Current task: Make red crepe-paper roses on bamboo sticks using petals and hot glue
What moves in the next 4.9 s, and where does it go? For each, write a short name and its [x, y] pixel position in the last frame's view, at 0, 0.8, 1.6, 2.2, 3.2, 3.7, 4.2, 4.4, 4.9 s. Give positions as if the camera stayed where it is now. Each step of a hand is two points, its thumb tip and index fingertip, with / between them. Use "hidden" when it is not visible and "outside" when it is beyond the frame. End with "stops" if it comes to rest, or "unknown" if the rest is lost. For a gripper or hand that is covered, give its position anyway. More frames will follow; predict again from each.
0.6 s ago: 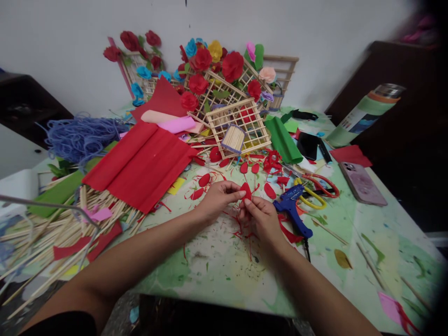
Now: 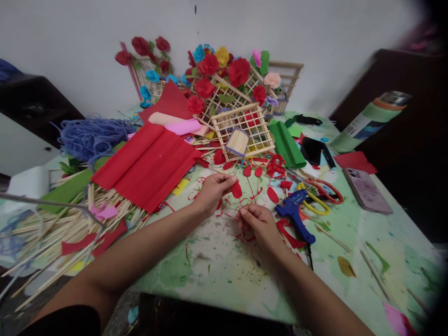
red crepe-paper petal: [236, 189] [236, 179] [226, 173] hidden hidden hidden hidden hidden hidden
left hand: [239, 179]/[236, 185] [246, 198]/[240, 198] [235, 189]/[228, 189] [245, 203]/[240, 203] [233, 187]/[225, 194] [242, 199]/[235, 203] [214, 168]/[211, 174] [202, 160]/[200, 166] [199, 188]/[196, 190]
right hand: [239, 210]/[238, 219] [240, 208]/[238, 215] [236, 213]/[236, 222] [239, 210]/[240, 219] [245, 208]/[246, 219] [259, 205]/[258, 211] [260, 211]/[260, 214] [255, 209]/[258, 213] [241, 214]/[244, 223]

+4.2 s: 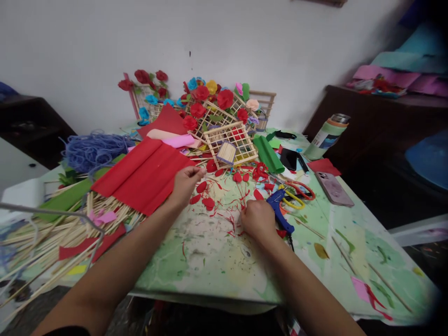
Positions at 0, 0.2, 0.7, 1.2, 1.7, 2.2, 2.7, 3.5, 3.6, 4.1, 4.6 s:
red crepe-paper petal: [209, 203] [209, 203] [209, 203] [209, 203] [209, 205] [204, 197] [229, 202] [228, 211] [228, 212] [229, 209] [231, 205]
left hand: [207, 171]/[205, 177] [197, 166]/[195, 172] [194, 192]/[191, 194] [191, 196]/[192, 196] [208, 203]/[207, 201] [203, 194]/[207, 192] [230, 204]/[227, 202] [228, 213]/[229, 213] [228, 214]/[227, 216] [229, 211]/[226, 213] [228, 209]/[227, 210]
right hand: [247, 208]/[248, 212] [243, 206]/[246, 211] [231, 211]/[234, 219] [229, 213]/[232, 221] [229, 213]/[231, 220] [229, 212]/[230, 219] [234, 202]/[234, 210] [233, 205]/[238, 218] [233, 205]/[238, 218] [233, 206]/[234, 214] [236, 203]/[239, 213]

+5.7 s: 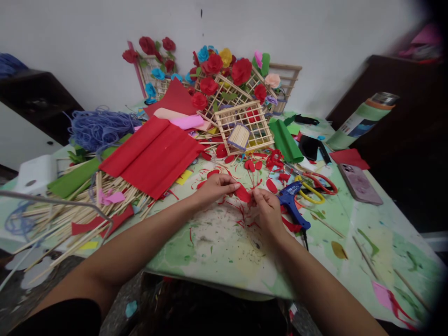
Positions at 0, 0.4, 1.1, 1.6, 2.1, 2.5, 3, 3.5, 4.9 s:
red crepe-paper petal: [244, 194] [242, 192] [243, 191] [242, 194] [241, 193] [239, 194] [232, 198] [232, 198] hidden
blue hot glue gun: [290, 200] [290, 200] [290, 200] [290, 200] [290, 200] [290, 200] [292, 195] [293, 203] [333, 192]
ragged red crepe-paper strip: [291, 225] [291, 225] [291, 225] [291, 225] [291, 225] [291, 225] [291, 225] [291, 225] [261, 211]
left hand: [242, 187]/[241, 192] [243, 185]/[239, 192] [245, 189]/[241, 194] [243, 190]/[240, 193] [243, 190]/[240, 192] [242, 190]/[240, 192] [232, 193]/[229, 197] [232, 192]/[228, 197] [249, 194]/[250, 190]
right hand: [254, 189]/[252, 203] [247, 194]/[249, 203] [248, 193]/[245, 199] [247, 195]/[246, 201] [246, 195]/[245, 202] [244, 196]/[243, 203] [289, 198]/[296, 194] [298, 214]/[305, 214] [271, 206]/[269, 211]

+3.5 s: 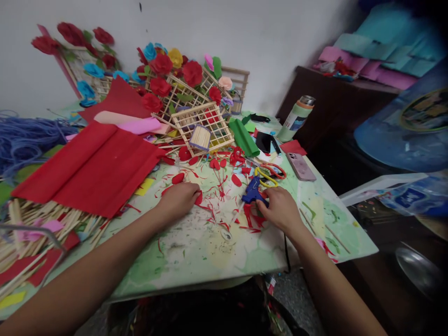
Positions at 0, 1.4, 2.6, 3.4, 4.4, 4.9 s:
blue hot glue gun: [253, 191] [278, 176] stops
ragged red crepe-paper strip: [252, 217] [223, 205] [222, 189] [219, 187] [199, 221] [204, 224]
left hand: [199, 192]/[197, 198] [212, 191]/[215, 187] [213, 201]/[215, 193] [209, 190]/[209, 186] [180, 191]/[189, 194] [219, 212]/[217, 220]
right hand: [258, 200]/[264, 199] [232, 198]/[232, 202] [238, 179]/[236, 179] [233, 181]/[233, 186] [231, 188]/[234, 189] [248, 178]/[248, 174]

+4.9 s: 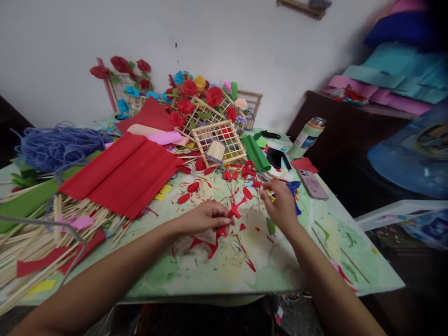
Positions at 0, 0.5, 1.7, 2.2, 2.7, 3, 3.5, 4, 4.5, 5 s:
blue hot glue gun: [293, 191] [290, 192] [315, 206] stops
yellow and red handled scissors: [270, 186] [270, 186] [264, 188] [265, 191] [284, 201] [198, 226] [214, 219] [233, 214] [232, 210] [223, 220]
ragged red crepe-paper strip: [221, 231] [226, 251] [224, 227] [218, 213] [217, 206] [211, 199] [213, 197] [227, 204] [218, 197] [213, 195]
left hand: [234, 222]/[230, 230] [246, 239]/[237, 246] [230, 211]/[227, 214] [217, 193]/[219, 198] [206, 186]/[206, 188] [208, 188]/[207, 189] [203, 183]/[204, 186] [224, 202]/[220, 202] [217, 195]/[213, 199] [211, 189]/[209, 192]
right hand: [261, 191]/[260, 188] [282, 204]/[293, 192] [274, 191]/[276, 183] [270, 191]/[275, 183] [280, 191]/[287, 181] [212, 210]/[227, 189] [217, 212]/[227, 199] [224, 211]/[234, 199] [231, 209]/[239, 193] [231, 219]/[229, 198]

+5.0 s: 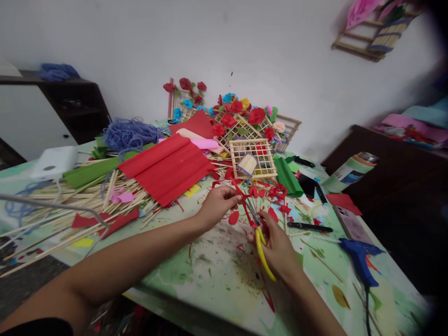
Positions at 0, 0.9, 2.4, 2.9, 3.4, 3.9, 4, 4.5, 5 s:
yellow and red handled scissors: [258, 231] [257, 234] [263, 230] [249, 241] [243, 242] [251, 239] [266, 230] [272, 228] [275, 228]
ragged red crepe-paper strip: [244, 204] [245, 206] [249, 223] [238, 218] [232, 209] [237, 222] [252, 245] [257, 239] [243, 209]
left hand: [243, 198]/[240, 201] [241, 201]/[241, 203] [252, 213]/[245, 213] [238, 194]/[236, 189] [230, 187]/[233, 179] [228, 185]/[229, 178] [230, 184]/[228, 179] [230, 184]/[228, 178] [225, 181]/[221, 175]
right hand: [255, 237]/[256, 213] [253, 237]/[252, 220] [252, 235]/[259, 220] [244, 248]/[245, 228] [238, 255]/[239, 234] [246, 251]/[247, 231] [255, 243]/[255, 226] [263, 232]/[259, 224] [260, 230]/[271, 215]

